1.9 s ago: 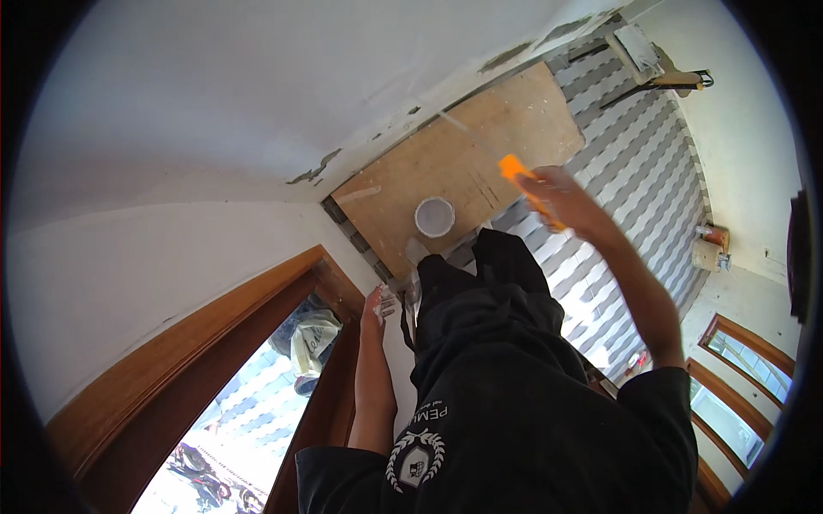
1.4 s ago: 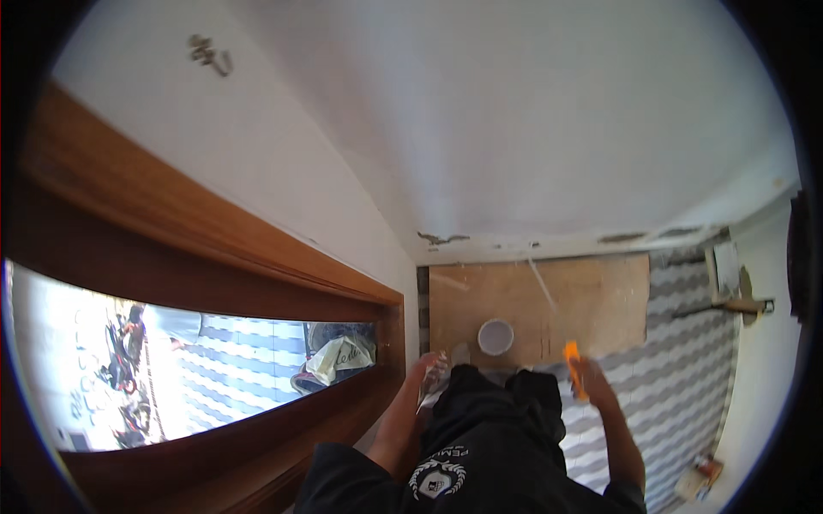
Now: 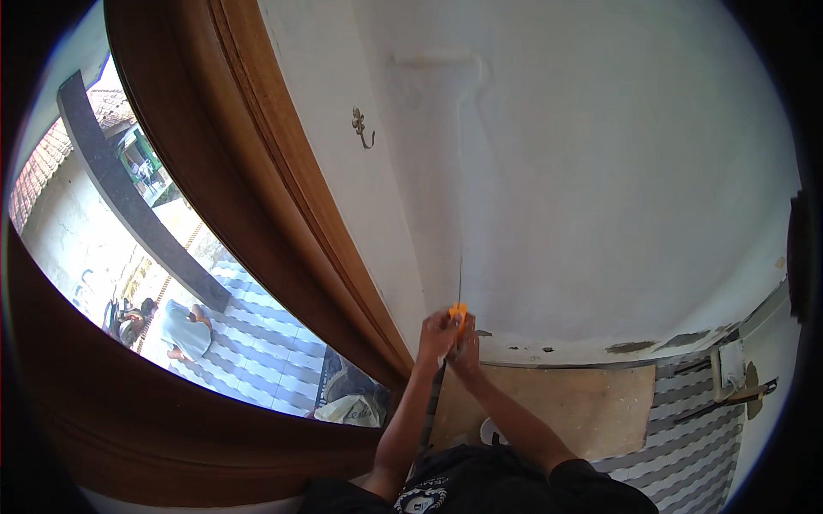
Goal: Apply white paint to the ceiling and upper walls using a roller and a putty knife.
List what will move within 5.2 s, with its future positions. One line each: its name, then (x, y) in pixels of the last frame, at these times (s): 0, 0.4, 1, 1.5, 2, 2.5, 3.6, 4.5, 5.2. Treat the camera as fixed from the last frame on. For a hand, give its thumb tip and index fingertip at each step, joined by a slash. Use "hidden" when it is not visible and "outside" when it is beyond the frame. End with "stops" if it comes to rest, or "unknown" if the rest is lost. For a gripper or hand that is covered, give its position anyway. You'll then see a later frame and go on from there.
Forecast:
long paint roller with orange handle: (460, 212) (450, 158) (449, 205) (449, 210) (436, 151) (491, 293) (512, 440) stops
left hand: (457, 314)/(455, 319) (453, 281)/(456, 284) (446, 315)/(449, 315) (443, 327)/(445, 323) (439, 279)/(442, 279) (490, 389)/(491, 384) (395, 505)/(395, 505) outside outside
right hand: (445, 330)/(457, 314) (442, 300)/(453, 284) (433, 331)/(447, 317) (432, 339)/(445, 325) (429, 295)/(442, 281) (493, 397)/(499, 388) (514, 458)/(519, 463) stops

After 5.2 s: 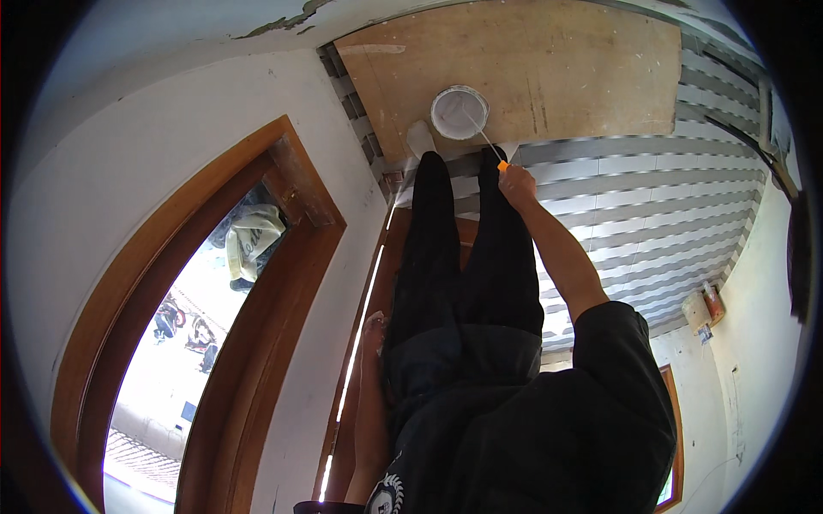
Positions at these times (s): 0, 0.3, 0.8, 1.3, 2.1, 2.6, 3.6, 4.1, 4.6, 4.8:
long paint roller with orange handle: (484, 135) (487, 134) (486, 135) (499, 155) outside hidden hidden hidden hidden hidden
left hand: (378, 318)/(380, 314) (378, 319)/(377, 313) (377, 320)/(380, 316) (373, 292)/(376, 290) (358, 213)/(363, 195) (87, 443)/(55, 390) unknown
right hand: (499, 172)/(506, 175) (505, 168)/(513, 172) (500, 166)/(507, 169) (527, 209)/(539, 211) (573, 341)/(581, 324) unknown

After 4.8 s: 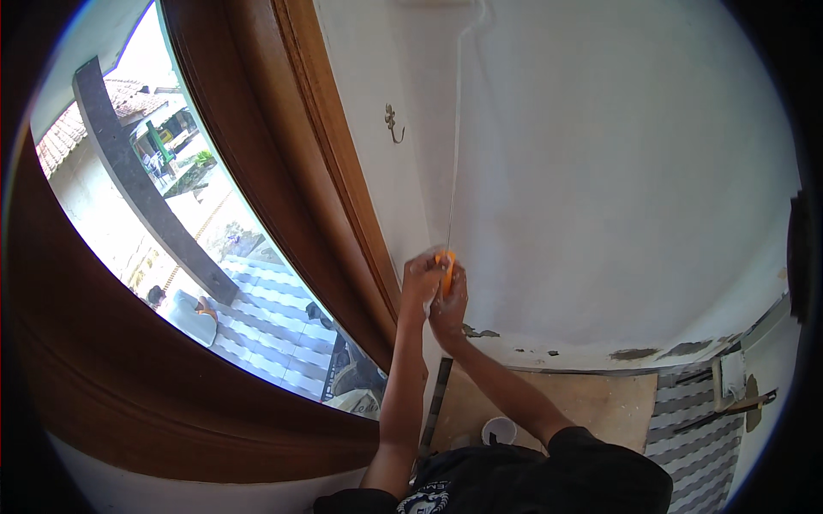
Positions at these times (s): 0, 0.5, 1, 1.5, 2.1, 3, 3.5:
long paint roller with orange handle: (457, 148) (463, 151) (480, 254) (524, 219) (530, 140) (483, 280) (469, 205)
left hand: (445, 264)/(448, 258) (455, 271)/(458, 268) (474, 357)/(474, 352) (507, 333)/(506, 327) (517, 269)/(521, 261) (484, 377)/(482, 372) (461, 317)/(463, 308)
right hand: (439, 277)/(450, 262) (454, 279)/(461, 264) (469, 365)/(476, 353) (502, 344)/(509, 331) (516, 279)/(518, 264) (476, 388)/(486, 375) (453, 326)/(467, 311)

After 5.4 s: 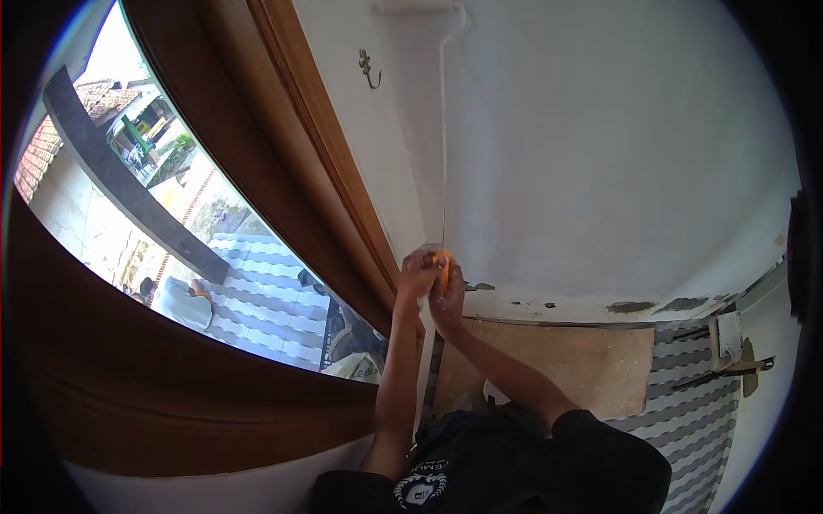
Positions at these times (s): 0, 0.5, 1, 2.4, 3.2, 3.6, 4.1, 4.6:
long paint roller with orange handle: (445, 148) (461, 233) (534, 316) (643, 428) (684, 399) (689, 388) (702, 373) (660, 381)
left hand: (442, 272)/(444, 261) (464, 334)/(468, 325) (483, 400)/(486, 388) (545, 447)/(535, 455) (615, 463)/(611, 459) (614, 448)/(599, 448) (610, 462)/(608, 455) (588, 450)/(586, 451)
right hand: (438, 272)/(441, 261) (466, 336)/(475, 326) (558, 396)/(563, 390) (646, 456)/(645, 461) (689, 429)/(687, 436) (692, 417)/(688, 427) (707, 423)/(704, 428) (684, 411)/(686, 416)

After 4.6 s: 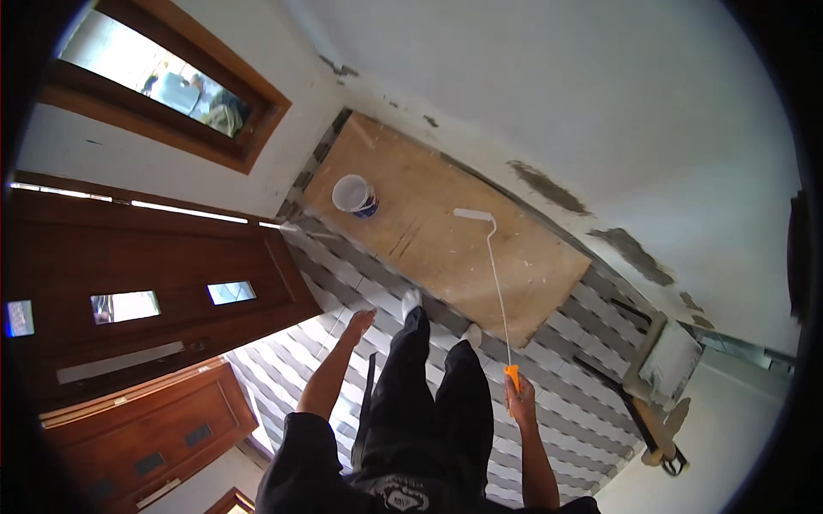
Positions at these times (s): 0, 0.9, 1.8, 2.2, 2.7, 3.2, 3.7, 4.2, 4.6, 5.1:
long paint roller with orange handle: (499, 296) (347, 202) (346, 205) (343, 199) (341, 191) (353, 187) (373, 196) (364, 193) (368, 209) (488, 274)
left hand: (368, 311)/(370, 312) (346, 207)/(342, 211) (357, 215)/(346, 220) (361, 214)/(346, 216) (362, 214)/(347, 215) (365, 217)/(352, 214) (366, 214)/(355, 213) (356, 206)/(353, 211) (329, 275)/(329, 269) (308, 262)/(306, 261)
right hand: (504, 377)/(505, 387) (357, 217)/(368, 222) (352, 222)/(363, 220) (350, 216)/(359, 213) (347, 195)/(359, 194) (362, 192)/(371, 186) (388, 204)/(396, 199) (381, 207)/(388, 200) (409, 262)/(422, 251) (445, 422)/(468, 408)

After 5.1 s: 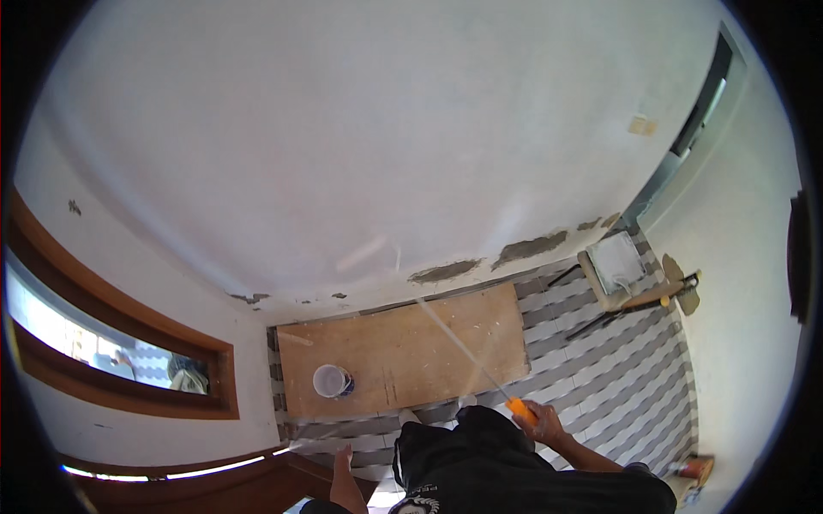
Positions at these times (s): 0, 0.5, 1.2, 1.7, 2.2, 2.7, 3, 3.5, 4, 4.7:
long paint roller with orange handle: (453, 337) (539, 164) (489, 187) (506, 102) (505, 106) (498, 176) (512, 103) (513, 73) (493, 189) (562, 71)
left hand: (345, 442)/(342, 445) (339, 397)/(336, 402) (345, 464)/(341, 471) (350, 446)/(349, 451) (360, 443)/(364, 450) (368, 450)/(370, 455) (365, 450)/(367, 455) (365, 455)/(368, 462) (358, 454)/(363, 460) (355, 446)/(359, 453)
right hand: (512, 417)/(516, 402) (527, 275)/(532, 262) (503, 287)/(509, 275) (510, 210)/(518, 199) (513, 212)/(522, 200) (509, 283)/(518, 269) (515, 212)/(525, 198) (520, 182)/(530, 169) (506, 297)/(513, 285) (566, 160)/(568, 154)

